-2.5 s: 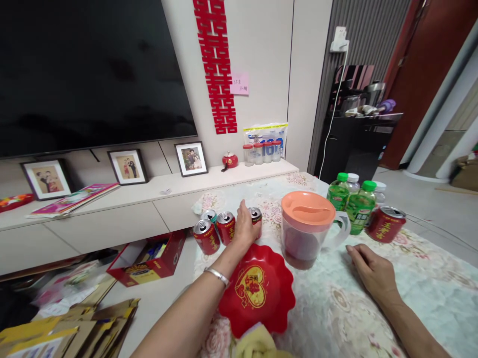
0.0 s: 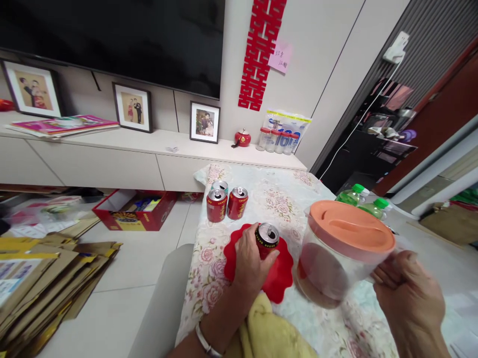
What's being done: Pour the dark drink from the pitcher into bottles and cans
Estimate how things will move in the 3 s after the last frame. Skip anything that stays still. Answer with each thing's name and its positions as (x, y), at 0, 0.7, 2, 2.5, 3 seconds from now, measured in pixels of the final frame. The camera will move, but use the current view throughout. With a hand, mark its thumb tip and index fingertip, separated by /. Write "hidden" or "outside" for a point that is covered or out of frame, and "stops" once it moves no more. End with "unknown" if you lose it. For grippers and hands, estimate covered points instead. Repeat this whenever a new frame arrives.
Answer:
clear pitcher with orange lid: (340, 254) (333, 259) (329, 257) (326, 256) (325, 255)
right hand: (387, 249)/(403, 275) (385, 245)/(391, 264) (357, 231)/(357, 238) (351, 227)/(357, 238) (348, 227)/(359, 241)

